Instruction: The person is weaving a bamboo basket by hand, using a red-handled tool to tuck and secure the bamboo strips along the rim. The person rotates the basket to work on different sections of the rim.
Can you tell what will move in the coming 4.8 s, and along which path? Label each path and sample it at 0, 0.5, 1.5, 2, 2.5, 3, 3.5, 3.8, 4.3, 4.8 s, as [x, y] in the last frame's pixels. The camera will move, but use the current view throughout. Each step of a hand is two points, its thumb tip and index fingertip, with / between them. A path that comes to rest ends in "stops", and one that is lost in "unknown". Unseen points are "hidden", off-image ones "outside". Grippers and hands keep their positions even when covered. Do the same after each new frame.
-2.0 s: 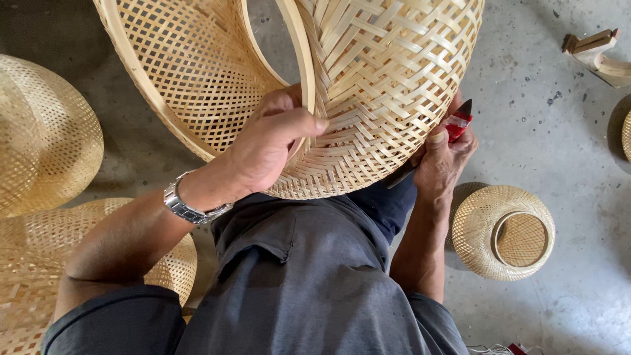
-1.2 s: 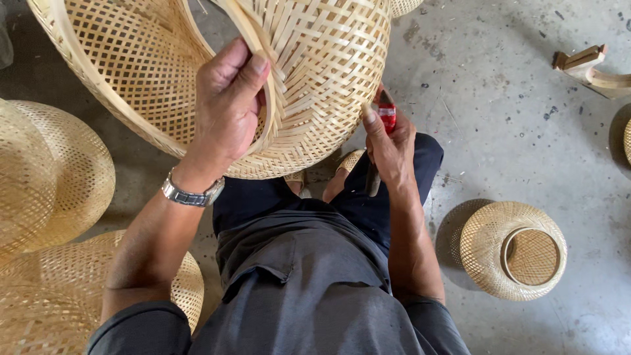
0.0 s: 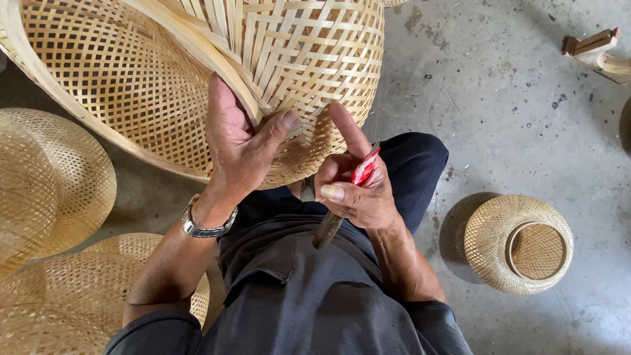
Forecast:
large woven bamboo basket: [207, 64] [249, 73] [249, 67] [232, 50] [196, 49] [191, 59] [189, 63] [190, 65] [179, 65] [170, 71]
knife with red-wrapped handle: [352, 189] [386, 195] [410, 124] [403, 120] [369, 119] [381, 114] [378, 112] [380, 112] [355, 119] [330, 127]
left hand: [293, 113]/[254, 62] [311, 124]/[300, 80] [278, 109]/[277, 87] [247, 9]/[261, 25] [242, 54]/[260, 39] [241, 82]/[255, 69] [239, 86]/[252, 69] [241, 84]/[256, 80] [268, 83]/[278, 73] [279, 87]/[283, 66]
right hand: [327, 191]/[338, 107] [363, 186]/[364, 136] [383, 133]/[417, 51] [367, 115]/[400, 55] [346, 107]/[364, 60] [338, 99]/[351, 80] [334, 100]/[346, 82] [340, 100]/[350, 85] [337, 128]/[345, 87] [315, 125]/[340, 74]

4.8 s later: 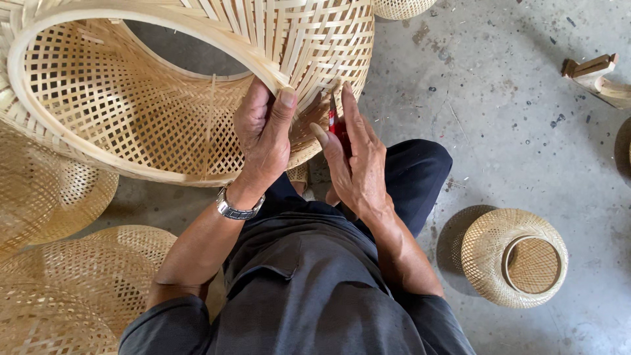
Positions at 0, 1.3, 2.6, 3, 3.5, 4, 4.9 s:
knife with red-wrapped handle: [337, 133] [375, 139] [336, 169] [336, 160] [338, 161] [338, 161] [335, 165]
left hand: [289, 93]/[293, 72] [280, 103]/[287, 66] [262, 77]/[279, 62] [270, 86]/[283, 78] [277, 90]/[288, 76] [276, 92]/[286, 83] [253, 79]/[271, 59]
right hand: [323, 131]/[350, 82] [370, 93]/[382, 62] [336, 129]/[313, 123] [339, 111]/[318, 119] [342, 111]/[321, 114] [333, 111]/[316, 120] [332, 119]/[315, 125]

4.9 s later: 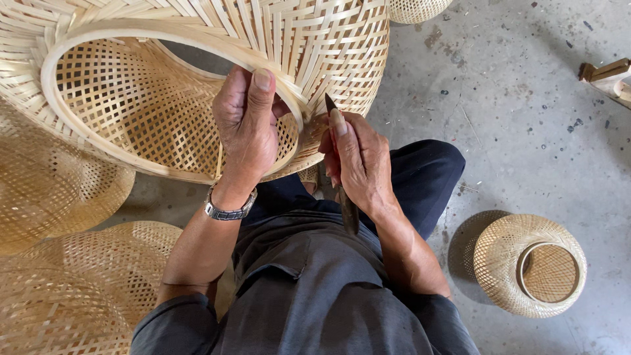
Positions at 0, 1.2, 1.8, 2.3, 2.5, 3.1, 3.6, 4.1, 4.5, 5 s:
large woven bamboo basket: [187, 75] [206, 70] [205, 71] [202, 71] [200, 70] [210, 76] [216, 79] [245, 80] [242, 84] [253, 93]
knife with red-wrapped handle: [341, 165] [347, 138] [377, 148] [374, 147] [361, 137] [373, 133] [370, 135] [395, 156] [420, 148] [427, 138]
left hand: [261, 79]/[278, 59] [305, 106]/[286, 80] [309, 110]/[287, 77] [307, 109]/[287, 78] [305, 107]/[290, 82] [298, 115]/[272, 73] [287, 108]/[271, 75] [311, 119]/[295, 83] [308, 124]/[285, 74] [316, 128]/[291, 82]
right hand: [338, 119]/[321, 124] [330, 129]/[335, 117] [336, 127]/[351, 102] [338, 122]/[350, 103] [349, 124]/[354, 114] [365, 117]/[361, 118] [366, 118]/[359, 120] [344, 144]/[351, 126] [362, 140]/[353, 121] [357, 143]/[338, 123]

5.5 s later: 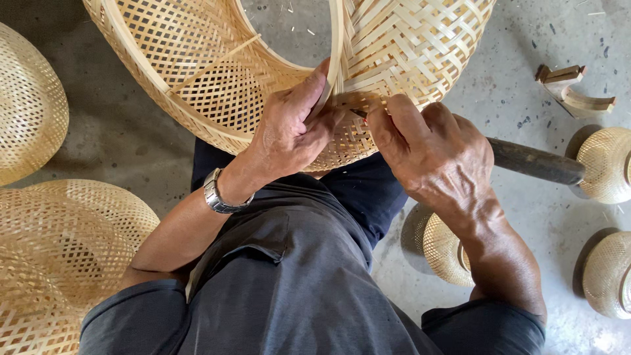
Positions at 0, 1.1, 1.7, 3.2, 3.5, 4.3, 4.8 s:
large woven bamboo basket: [288, 61] [290, 59] [296, 62] [305, 67] [300, 64] [304, 65] [308, 64]
knife with red-wrapped handle: [465, 145] [445, 161] [487, 167] [517, 134] [501, 128] [443, 139] [460, 157]
left hand: [338, 109]/[333, 53] [331, 103]/[336, 51] [351, 114]/[356, 64] [357, 115]/[366, 83] [346, 104]/[353, 71] [354, 97]/[351, 90] [360, 101]/[357, 87]
right hand: [388, 127]/[379, 101] [387, 134]/[395, 113] [418, 127]/[419, 99] [422, 113]/[431, 109] [464, 105]/[495, 78] [417, 128]/[462, 75] [407, 138]/[450, 102]

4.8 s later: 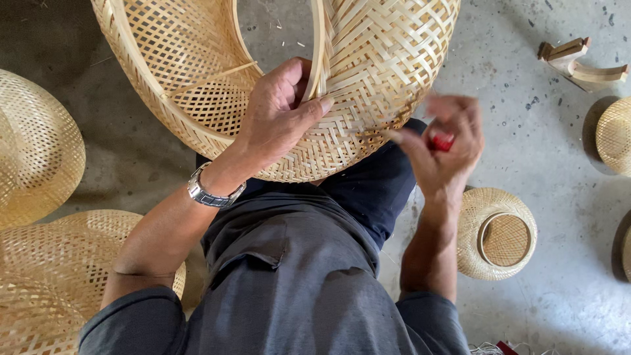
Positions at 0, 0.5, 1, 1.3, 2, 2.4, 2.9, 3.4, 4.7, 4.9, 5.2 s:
large woven bamboo basket: [276, 71] [276, 70] [280, 73] [279, 73] [282, 74] [284, 75] [283, 73] [212, 47] [196, 46] stops
knife with red-wrapped handle: [439, 146] [414, 152] [414, 150] [412, 148] [430, 128] [433, 131] [434, 137] [394, 107] [328, 164] [323, 166] [318, 166]
left hand: [330, 101]/[327, 87] [327, 115]/[335, 84] [330, 122]/[334, 94] [333, 120]/[337, 93] [341, 106]/[334, 77] [324, 101]/[316, 118] outside/[335, 1] outside [278, 39]/[284, 9] [277, 41]/[283, 8] [283, 43]/[295, 18]
right hand: [385, 133]/[422, 92] [359, 144]/[360, 104] [358, 142]/[361, 108] [356, 141]/[359, 111] [402, 119]/[446, 57] [403, 124]/[447, 60] [408, 123]/[450, 66] [368, 86]/[395, 44] [299, 167]/[323, 85] [294, 167]/[322, 82] [289, 167]/[316, 82]

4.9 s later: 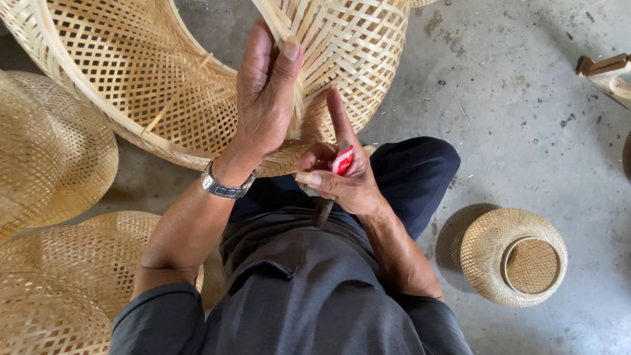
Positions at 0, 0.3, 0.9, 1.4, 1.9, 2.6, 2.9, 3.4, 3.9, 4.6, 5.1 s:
large woven bamboo basket: [212, 61] [216, 60] [209, 59] [203, 59] [200, 60] [197, 57] [194, 56] [209, 55] [215, 46] [214, 23] [181, 28]
knife with red-wrapped handle: [335, 177] [330, 177] [328, 181] [326, 180] [326, 177] [324, 175] [342, 174] [409, 108] [412, 116] [376, 145] [353, 145]
left hand: [289, 55]/[296, 23] [295, 58]/[307, 32] [292, 55]/[302, 32] [290, 58]/[297, 28] [284, 51]/[295, 27] [284, 52]/[291, 22] [270, 52]/[277, 15] [288, 71]/[302, 44] [279, 87]/[297, 59] outside outside
right hand: [305, 178]/[336, 93] [300, 178]/[330, 93] [305, 180]/[331, 97] [303, 183]/[329, 94] [304, 173]/[328, 93] [301, 177]/[321, 90] [330, 171]/[327, 103] [376, 110]/[430, 53] [363, 105]/[409, 56] [349, 117]/[371, 87] [342, 111]/[340, 129]

